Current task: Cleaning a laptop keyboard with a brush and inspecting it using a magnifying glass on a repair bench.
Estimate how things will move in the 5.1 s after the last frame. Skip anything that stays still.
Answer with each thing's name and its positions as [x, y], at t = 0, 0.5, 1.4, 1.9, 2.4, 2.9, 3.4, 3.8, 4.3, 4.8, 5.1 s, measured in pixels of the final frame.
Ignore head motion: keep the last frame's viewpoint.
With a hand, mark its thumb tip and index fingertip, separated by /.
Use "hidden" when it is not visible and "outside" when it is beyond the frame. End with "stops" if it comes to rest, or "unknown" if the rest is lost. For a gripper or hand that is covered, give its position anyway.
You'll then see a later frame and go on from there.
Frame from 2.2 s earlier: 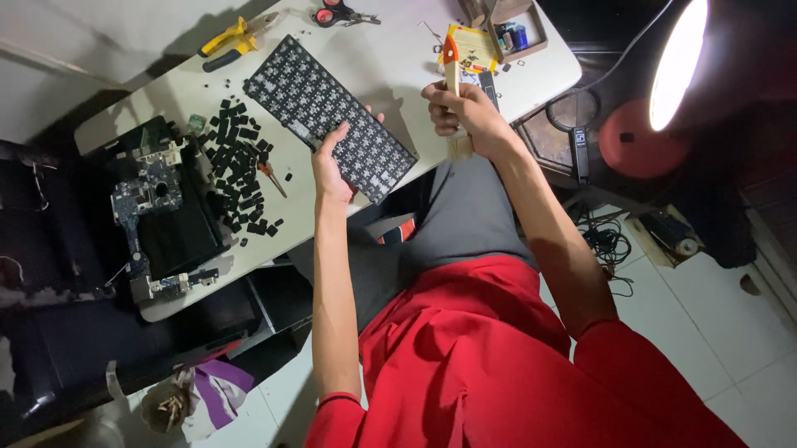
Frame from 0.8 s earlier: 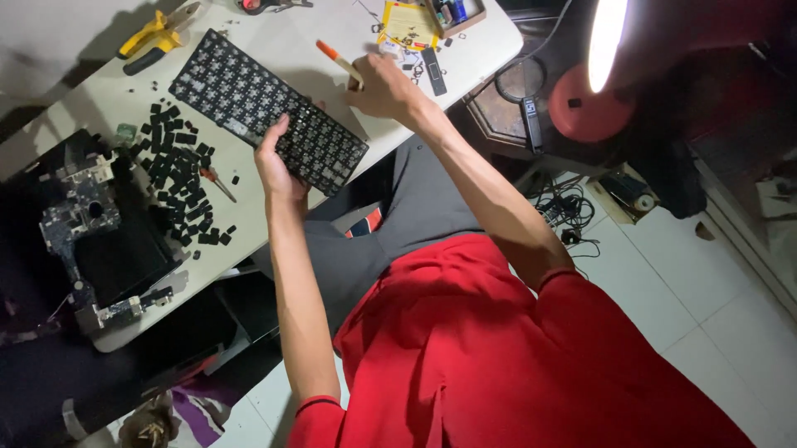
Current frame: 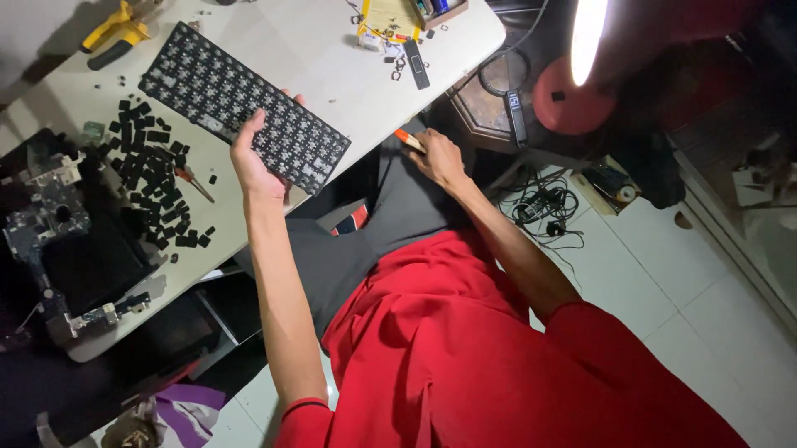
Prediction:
wooden paintbrush with orange tip: [420, 147] [415, 177] [347, 102] [345, 92] [353, 72] stops
left hand: [265, 110]/[278, 95] [263, 112]/[275, 96] [256, 117]/[259, 104] [239, 115]/[242, 99] [235, 117]/[241, 99] [236, 115]/[251, 97] [206, 113]/[254, 85] [168, 128]/[257, 84] [185, 118]/[231, 79] [191, 135]/[213, 114] [190, 119]/[245, 84]
right hand: [408, 154]/[418, 152] [395, 185]/[409, 181] [342, 102]/[341, 99] [334, 97]/[342, 95] [346, 75]/[356, 70] [347, 73]/[351, 69] [355, 67]/[356, 69] [358, 77]/[353, 67] stops

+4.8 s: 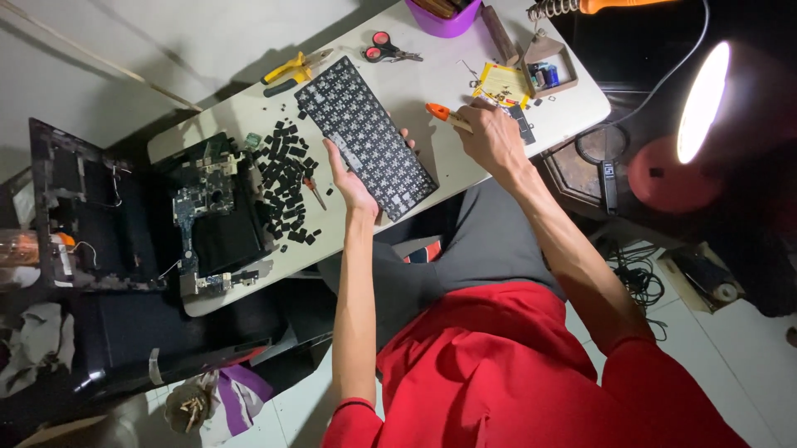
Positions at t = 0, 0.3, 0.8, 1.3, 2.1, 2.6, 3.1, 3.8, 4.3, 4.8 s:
black laptop keyboard without keycaps: [366, 138] [366, 138] [368, 140] [368, 140] [366, 139] [366, 139] [365, 141] [374, 145] [364, 137] [366, 122]
wooden paintbrush with orange tip: [463, 126] [462, 125] [460, 126] [460, 125] [462, 123] [464, 120] [452, 105] [464, 113] [385, 133] [402, 166]
left hand: [317, 153]/[335, 140] [328, 139]/[372, 119] [329, 141]/[373, 118] [331, 139]/[378, 119] [332, 140]/[369, 116] [326, 142]/[324, 135] [323, 145]/[358, 126] [362, 149]/[365, 141] [332, 148]/[324, 135] [339, 125]/[374, 113]
right hand: [459, 128]/[456, 118] [459, 130]/[455, 118] [457, 129]/[453, 118] [458, 131]/[454, 120] [454, 129]/[455, 117] [456, 124]/[458, 118] [450, 101]/[449, 110] [452, 114]/[454, 115] [383, 142]/[379, 124] [396, 184]/[386, 166]

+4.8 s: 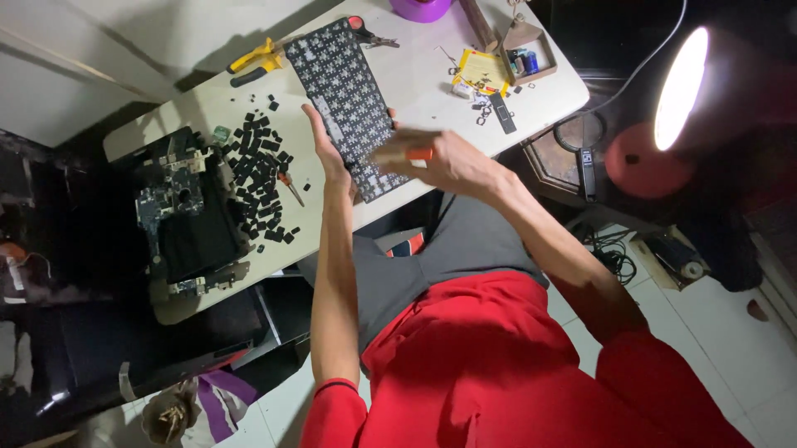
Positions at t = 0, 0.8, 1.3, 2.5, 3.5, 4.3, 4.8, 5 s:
wooden paintbrush with orange tip: [389, 157] [376, 149] [379, 141] [405, 195] [404, 205] [431, 198] [433, 187] [421, 177]
left hand: [318, 113]/[355, 100] [312, 102]/[315, 94] [309, 107]/[343, 96] [309, 95]/[382, 94] [313, 94]/[384, 92] [311, 94]/[387, 96] [308, 95]/[387, 96] [308, 99]/[379, 92]
right hand: [383, 176]/[372, 156] [399, 151]/[358, 145] [413, 145]/[362, 135] [401, 214]/[384, 192] [403, 214]/[384, 197] [420, 210]/[409, 194] [421, 198]/[413, 180] [416, 190]/[401, 170]

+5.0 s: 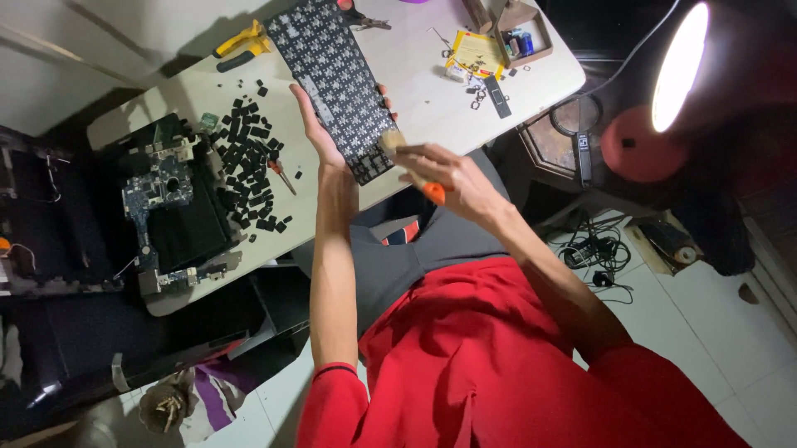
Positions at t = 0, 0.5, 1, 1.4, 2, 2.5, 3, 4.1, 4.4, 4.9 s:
black laptop keyboard without keycaps: [335, 90] [335, 90] [335, 88] [336, 89] [335, 89] [331, 90] [326, 88] [318, 86] [315, 84] [305, 86]
wooden paintbrush with orange tip: [412, 167] [404, 167] [401, 160] [418, 155] [448, 137] [456, 126] [442, 131] [451, 140] [449, 157] [451, 137]
left hand: [294, 86]/[368, 79] [292, 85]/[368, 81] [297, 92]/[370, 82] [298, 92]/[368, 82] [293, 88]/[369, 81] [288, 91]/[359, 72] [284, 89]/[359, 73] [275, 99]/[345, 72] [279, 113]/[271, 93] [259, 106]/[323, 61]
right hand: [407, 180]/[392, 160] [404, 179]/[386, 161] [398, 174]/[385, 161] [408, 160]/[402, 149] [438, 136]/[434, 122] [442, 124]/[440, 112] [426, 133]/[423, 117] [436, 142]/[436, 125] [436, 167]/[429, 156] [440, 141]/[437, 143]

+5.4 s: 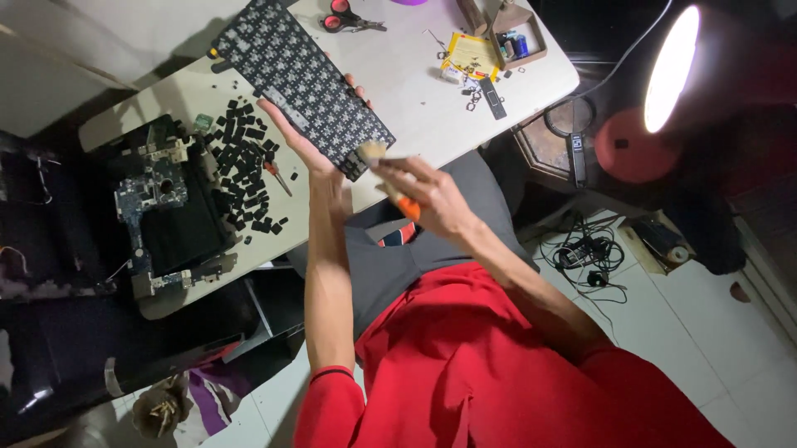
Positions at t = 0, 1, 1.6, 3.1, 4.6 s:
black laptop keyboard without keycaps: [305, 86] [322, 86] [322, 87] [315, 87] [328, 94]
wooden paintbrush with orange tip: [390, 180] [415, 134] [410, 133] [367, 158] [390, 122]
left hand: [264, 113]/[276, 78] [276, 99]/[347, 68] [287, 100]/[340, 68] [283, 129]/[316, 107] [276, 101]/[335, 59]
right hand: [384, 188]/[372, 169] [402, 140]/[399, 131] [398, 136]/[393, 123] [347, 163]/[339, 149] [380, 123]/[371, 110]

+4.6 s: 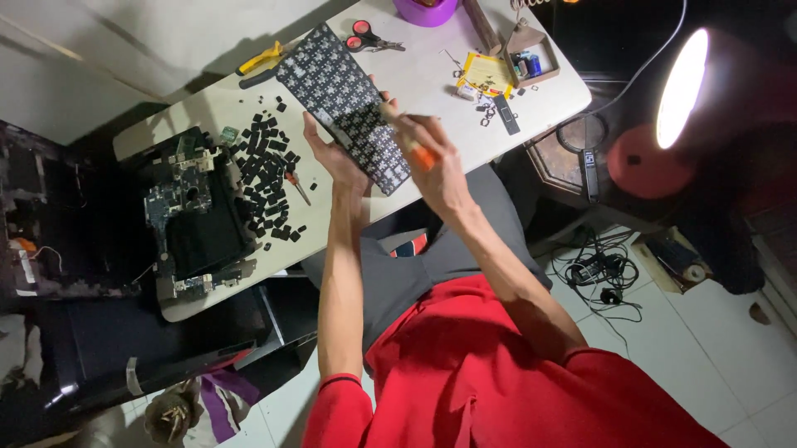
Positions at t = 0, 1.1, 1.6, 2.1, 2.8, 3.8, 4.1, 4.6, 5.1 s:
black laptop keyboard without keycaps: [347, 109] [354, 115] [354, 121] [357, 125] [370, 135] [368, 155] [370, 156] [377, 155] [378, 156]
wooden paintbrush with orange tip: [407, 136] [417, 128] [405, 136] [395, 146] [422, 127] [406, 154] [403, 154] [413, 151] [420, 144]
left hand: [299, 116]/[356, 77] [303, 121]/[360, 82] [305, 118]/[368, 78] [305, 133]/[358, 102] [320, 139]/[358, 111] [318, 153]/[363, 123] [312, 152]/[347, 135] [312, 152]/[355, 131] [316, 159]/[351, 138]
right hand: [397, 137]/[389, 125] [407, 132]/[401, 117] [396, 138]/[388, 123] [385, 150]/[373, 137] [412, 128]/[405, 114] [394, 156]/[387, 145] [389, 158]/[379, 147] [405, 154]/[398, 153] [409, 143]/[402, 130]

